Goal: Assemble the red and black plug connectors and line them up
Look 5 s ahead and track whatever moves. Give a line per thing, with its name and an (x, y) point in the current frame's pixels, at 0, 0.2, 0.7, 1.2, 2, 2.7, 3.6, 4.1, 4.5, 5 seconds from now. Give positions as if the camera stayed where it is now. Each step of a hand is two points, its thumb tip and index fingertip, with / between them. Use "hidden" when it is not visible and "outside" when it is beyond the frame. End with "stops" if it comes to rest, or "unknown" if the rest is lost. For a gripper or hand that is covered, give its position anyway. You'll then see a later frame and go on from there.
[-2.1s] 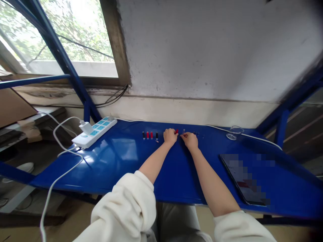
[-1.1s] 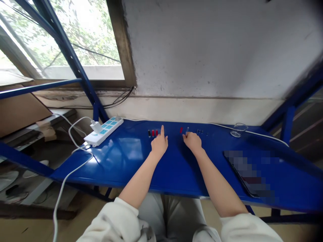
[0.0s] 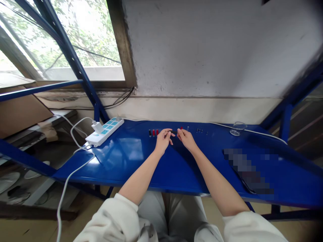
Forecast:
black plug connector: (172, 131) (172, 131) (172, 131) (171, 130) (171, 133) (180, 131) stops
red plug connector: (157, 132) (157, 132) (157, 132) (157, 132) (157, 132) (157, 132) (157, 132) (160, 133) (163, 135) (173, 134)
clear plastic connector cap: hidden hidden hidden (175, 131) (187, 136) (187, 133) stops
left hand: (171, 132)/(172, 130) (171, 131)/(171, 129) (170, 130)/(171, 130) (171, 130)/(170, 129) (174, 135)/(173, 135) (182, 133)/(181, 133) (174, 136)/(171, 130) (162, 136)/(157, 126) (163, 133)/(164, 133) (171, 132)/(173, 132)
right hand: (179, 129)/(178, 137) (178, 129)/(178, 136) (179, 132)/(178, 133) (178, 133)/(175, 132) (187, 139)/(187, 138) (187, 135)/(188, 136) (188, 136)/(190, 138) (183, 137)/(185, 142) (180, 137)/(183, 142) (178, 131)/(177, 139)

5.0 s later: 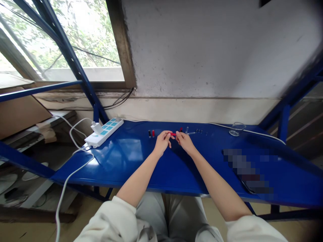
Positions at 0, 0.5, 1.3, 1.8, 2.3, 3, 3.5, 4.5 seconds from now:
red plug connector: (173, 134) (168, 132) (177, 136) (181, 136) stops
clear plastic connector cap: hidden (173, 134) (188, 137) stops
left hand: (171, 133)/(172, 133) (170, 132)/(169, 132) (179, 138)/(178, 137) (181, 138)/(181, 139) (181, 139)/(178, 137) (174, 140)/(174, 139) stops
right hand: (177, 132)/(177, 140) (175, 135)/(175, 133) (189, 140)/(189, 139) (187, 140)/(187, 139) (187, 140)/(187, 140) (192, 136)/(189, 132) (192, 135)/(192, 135) (190, 137)/(188, 136)

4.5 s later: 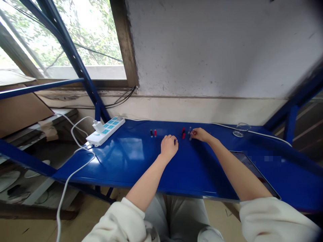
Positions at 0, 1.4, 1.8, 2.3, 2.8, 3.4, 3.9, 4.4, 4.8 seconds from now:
red plug connector: (155, 133) (172, 132) (173, 132) (170, 130) (178, 138) (182, 139) stops
clear plastic connector cap: hidden hidden hidden (175, 134) (190, 143) (191, 141) stops
left hand: (176, 140)/(177, 141) (170, 129)/(172, 130) (171, 130)/(173, 131) (173, 130)/(172, 130) (181, 139)/(179, 138) (184, 140)/(183, 141) (185, 142)/(181, 142) (146, 134)/(145, 127) (152, 137)/(153, 126)
right hand: (192, 137)/(191, 136) (178, 132)/(176, 139) (178, 132)/(177, 137) (176, 136)/(174, 134) (190, 145)/(190, 145) (191, 143)/(192, 144) (190, 144)/(192, 144) (186, 144)/(194, 151) (186, 144)/(195, 151)

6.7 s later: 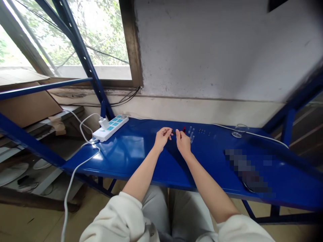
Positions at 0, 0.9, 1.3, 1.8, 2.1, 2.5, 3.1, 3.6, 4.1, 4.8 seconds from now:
black plug connector: (173, 131) (174, 131) (175, 131) (173, 131) (173, 131) (171, 132) (169, 129) (173, 135) (183, 140) (184, 139)
clear plastic connector cap: hidden hidden hidden hidden hidden hidden (173, 134) (185, 142) (192, 142) (191, 142)
left hand: (173, 129)/(173, 129) (172, 130)/(172, 129) (172, 130)/(172, 130) (170, 130)/(172, 135) (169, 129)/(170, 137) (167, 128)/(169, 137) (170, 130)/(171, 130) (175, 135)/(174, 135) (184, 143)/(183, 143) (183, 143)/(186, 140)
right hand: (177, 130)/(177, 136) (178, 130)/(177, 134) (179, 131)/(178, 135) (178, 132)/(177, 137) (177, 132)/(176, 136) (176, 133)/(174, 134) (175, 135)/(173, 133) (184, 143)/(184, 143) (191, 144)/(193, 145) (192, 146)/(193, 147)

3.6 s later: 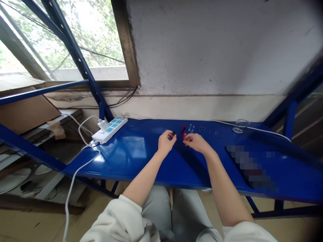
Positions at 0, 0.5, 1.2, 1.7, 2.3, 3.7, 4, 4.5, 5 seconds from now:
black plug connector: (173, 134) (183, 139) (183, 138) (161, 130) (162, 131) (165, 134) (165, 133) (152, 130) (154, 132)
clear plastic connector cap: (185, 141) (192, 140) (192, 140) (177, 124) (168, 133) (168, 134) hidden hidden hidden
left hand: (175, 135)/(173, 134) (185, 142)/(183, 142) (183, 142)/(187, 139) (161, 129)/(160, 128) (161, 131)/(161, 130) (166, 133)/(166, 132) (168, 135)/(167, 136) (155, 132)/(154, 134) (155, 135)/(153, 135)
right hand: (184, 142)/(184, 142) (192, 143)/(193, 144) (192, 144)/(193, 145) (176, 130)/(178, 132) (170, 138)/(171, 139) (170, 137)/(170, 138) (169, 136)/(169, 137) (168, 138)/(167, 136) (168, 137)/(166, 136)

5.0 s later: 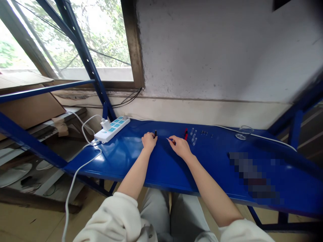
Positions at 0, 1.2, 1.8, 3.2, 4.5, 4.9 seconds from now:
red plug connector: (186, 139) hidden (187, 138) (188, 140) (160, 133) (160, 134)
left hand: (156, 137)/(155, 137) (185, 144)/(188, 134) (185, 139)/(185, 138) (186, 141)/(188, 138) (141, 131)/(144, 132) (141, 132)/(145, 133)
right hand: (170, 140)/(168, 139) (198, 146)/(197, 144) (192, 144)/(193, 145) (187, 144)/(186, 142) (159, 138)/(161, 138) (159, 139)/(160, 137)

